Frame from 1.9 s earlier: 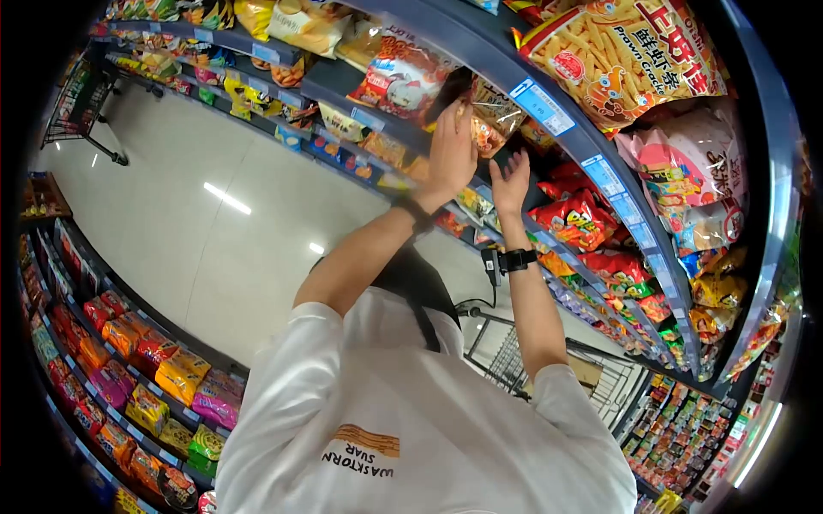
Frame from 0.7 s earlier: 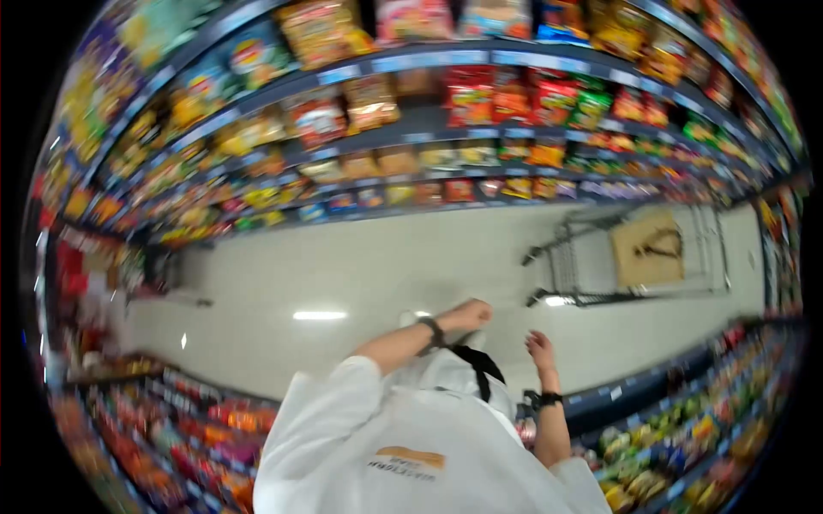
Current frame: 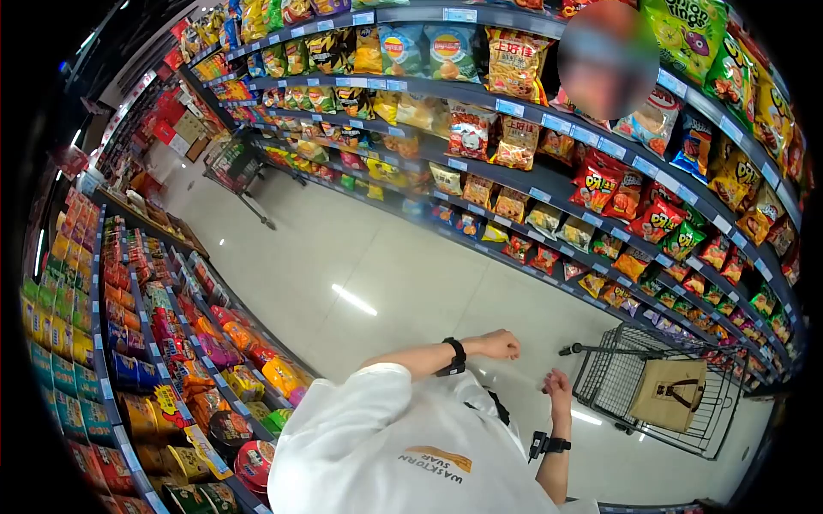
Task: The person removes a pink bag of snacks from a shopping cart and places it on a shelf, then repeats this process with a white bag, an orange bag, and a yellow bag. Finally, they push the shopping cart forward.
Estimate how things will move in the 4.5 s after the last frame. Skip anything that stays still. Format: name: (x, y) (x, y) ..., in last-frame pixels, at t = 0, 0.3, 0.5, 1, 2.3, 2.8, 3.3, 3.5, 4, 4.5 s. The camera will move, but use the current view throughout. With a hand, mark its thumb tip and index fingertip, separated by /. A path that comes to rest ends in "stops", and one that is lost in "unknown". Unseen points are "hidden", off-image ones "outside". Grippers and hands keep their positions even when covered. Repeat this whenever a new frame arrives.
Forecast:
left hand: (511, 354)/(513, 356) (513, 342)/(514, 342) (509, 335)/(511, 337) (416, 312)/(419, 310) (419, 305)/(418, 307) (408, 343)/(409, 344) (475, 368)/(470, 367) (513, 358)/(510, 356) (597, 338)/(616, 336) (618, 326)/(632, 330)
right hand: (552, 378)/(551, 371) (557, 365)/(556, 359) (549, 370)/(549, 365) (534, 376)/(535, 372) (522, 373)/(524, 369) (545, 373)/(544, 369) (581, 420)/(580, 414) (577, 429)/(577, 425) (569, 438)/(569, 438) (582, 396)/(596, 401)

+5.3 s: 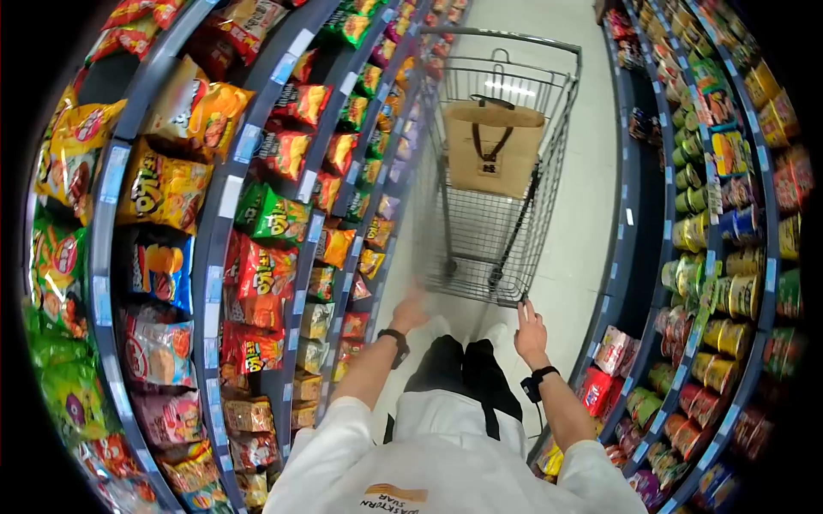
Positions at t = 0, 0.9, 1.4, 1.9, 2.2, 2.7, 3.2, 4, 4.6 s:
metal wire shopping cart: (492, 177) (506, 129) (517, 111) (534, 97) (541, 84) (551, 64) (566, 44) (565, 14) outside
left hand: (431, 315)/(426, 283) (458, 259)/(456, 229) (471, 226)/(473, 199) (508, 202)/(498, 173) (517, 179)/(509, 151) (526, 127)/(520, 108) (557, 90)/(548, 75) (564, 35)/(551, 29) (563, 10)/(552, 5)
right hand: (521, 333)/(522, 304) (545, 263)/(556, 248) (561, 225)/(572, 219) (589, 205)/(594, 197) (602, 185)/(607, 169) (604, 145)/(606, 134) (624, 108)/(624, 99) (618, 54)/(616, 46) (612, 24)/(611, 21)

